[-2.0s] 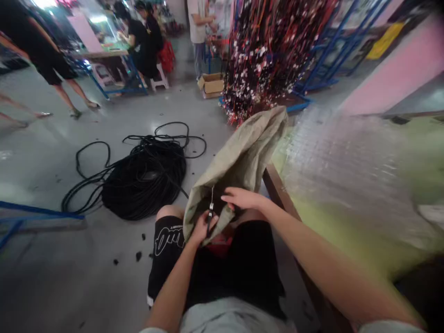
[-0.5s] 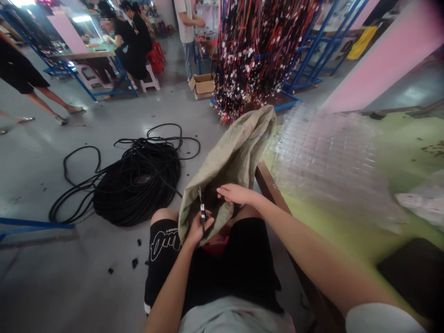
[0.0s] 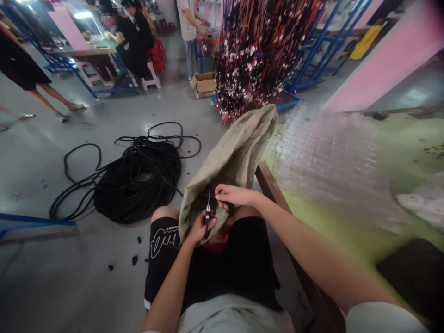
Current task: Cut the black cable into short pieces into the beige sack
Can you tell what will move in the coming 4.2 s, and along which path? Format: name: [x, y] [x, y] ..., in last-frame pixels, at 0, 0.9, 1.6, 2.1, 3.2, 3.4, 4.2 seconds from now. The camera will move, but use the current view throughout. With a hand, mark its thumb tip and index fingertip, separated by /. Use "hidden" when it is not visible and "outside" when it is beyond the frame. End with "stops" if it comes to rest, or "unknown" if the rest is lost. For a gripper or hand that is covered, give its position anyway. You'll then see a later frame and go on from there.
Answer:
black-handled scissors: [208, 211] [192, 206] [157, 216] [161, 215] [152, 218] [193, 229] [154, 220]
long black cable: [212, 195] [205, 193] [208, 194] [186, 238] [187, 256] [182, 205] [172, 261]
left hand: [216, 220]/[214, 214] [201, 208]/[203, 215] [166, 209]/[173, 213] [173, 211]/[179, 216] [165, 211]/[170, 215] [199, 242]/[203, 238] [154, 215]/[169, 211]
right hand: [216, 197]/[217, 197] [218, 208]/[221, 210] [205, 220]/[210, 221] [189, 279]/[194, 274] [202, 272]/[209, 274] [191, 207]/[191, 226] [187, 291]/[198, 285]

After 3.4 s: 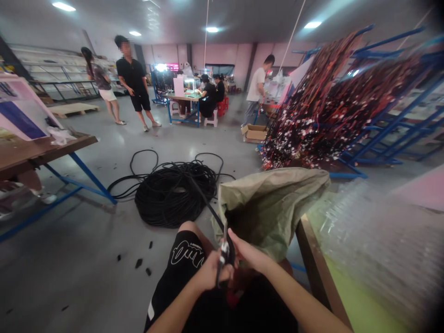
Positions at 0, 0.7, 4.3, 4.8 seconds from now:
black-handled scissors: [224, 250] [189, 227] [193, 253] [175, 244]
long black cable: [221, 225] [198, 270] [218, 232] [168, 242]
left hand: [229, 265]/[230, 265] [192, 222]/[202, 225] [203, 253]/[206, 261] unknown
right hand: [228, 230]/[220, 248] [212, 301]/[223, 302] [214, 247]/[213, 252] [206, 286]/[201, 272]

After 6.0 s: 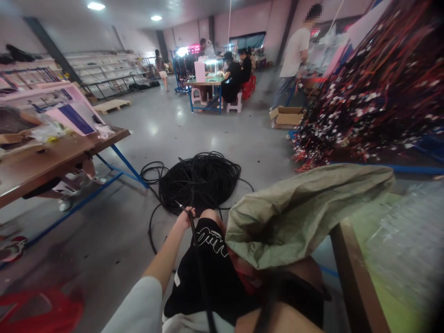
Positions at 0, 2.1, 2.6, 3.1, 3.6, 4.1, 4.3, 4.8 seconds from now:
black-handled scissors: [185, 210] [153, 228] [132, 183] [187, 224] [152, 210] [145, 259] [148, 252] [238, 234]
long black cable: [201, 268] [175, 262] [220, 233] [198, 294] [234, 240] [230, 235] [210, 259] [254, 250]
left hand: [193, 204]/[196, 205] [161, 222]/[163, 229] [140, 189]/[137, 191] [195, 228]/[202, 236] [161, 224]/[167, 230] [151, 263]/[149, 272] [160, 252]/[160, 257] [236, 240]/[251, 258]
right hand: outside [231, 267]/[226, 250] [235, 262]/[231, 255] [219, 325]/[211, 311] [255, 274]/[257, 273] [278, 236]/[273, 233] [244, 251]/[235, 249] [204, 328]/[205, 322]

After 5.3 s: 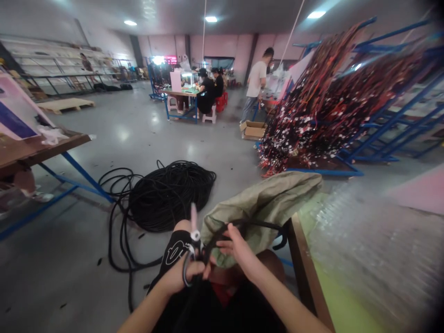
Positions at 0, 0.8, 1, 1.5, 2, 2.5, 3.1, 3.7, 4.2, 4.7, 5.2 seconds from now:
black-handled scissors: [195, 243] [204, 222] [208, 222] [201, 200] [220, 221] [220, 234] [218, 231] [222, 235] [223, 238] [226, 238] [224, 234]
long black cable: [221, 232] [253, 195] [247, 203] [226, 227] [231, 223] [239, 221] [244, 226] [248, 232] [243, 230] [246, 232] [243, 229]
left hand: [206, 266]/[212, 263] [214, 234]/[215, 234] [219, 232]/[222, 230] [213, 205]/[214, 199] [235, 233]/[233, 232] [225, 244]/[228, 248] [223, 240]/[224, 243] [227, 245]/[224, 247] [229, 247]/[226, 253] [230, 260]/[227, 253] [229, 248]/[227, 240]
right hand: [230, 225]/[226, 224] [250, 222]/[250, 213] [245, 230]/[245, 221] [238, 261]/[237, 257] [239, 233]/[238, 236] [253, 229]/[252, 237] [260, 235]/[262, 248] [258, 248]/[263, 244] [253, 241]/[257, 243] [256, 245]/[259, 250] [256, 244]/[255, 238]

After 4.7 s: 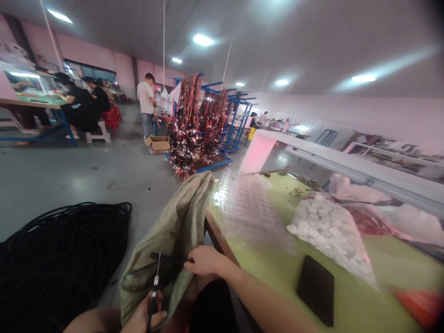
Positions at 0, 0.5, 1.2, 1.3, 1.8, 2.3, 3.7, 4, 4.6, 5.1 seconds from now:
long black cable: [173, 259] [169, 259] [170, 253] [169, 254] [170, 258] [165, 254] [167, 262] [169, 256] [166, 260] [169, 255]
left hand: [167, 309]/[163, 302] [162, 295]/[158, 284] [165, 294]/[163, 305] [163, 292]/[163, 305] [159, 298]/[165, 296] [159, 293]/[162, 301] [167, 303]/[170, 292] [164, 297]/[167, 290] [165, 300]/[167, 293] [167, 299]/[167, 296]
right hand: [186, 265]/[192, 267] [186, 265]/[184, 258] [178, 260]/[182, 262] [179, 259]/[183, 261] [179, 261]/[180, 260] [175, 259]/[178, 257] [175, 264]/[180, 258] [179, 260]/[183, 254] [173, 264]/[179, 260] [179, 258]/[181, 253]

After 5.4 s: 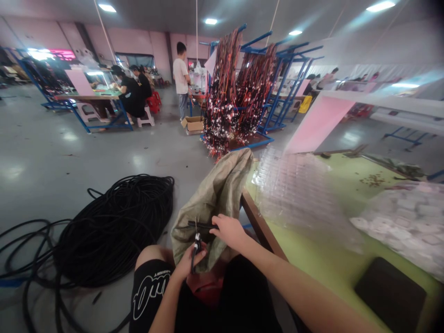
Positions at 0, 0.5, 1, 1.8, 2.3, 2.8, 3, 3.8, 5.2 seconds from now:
right hand: [212, 231]/[215, 226] [212, 224]/[220, 230] [212, 224]/[217, 226] [212, 226]/[216, 226] [211, 228]/[213, 223] [210, 227]/[215, 234] [210, 227]/[214, 231] [210, 226]/[213, 233] [212, 219]/[216, 234]

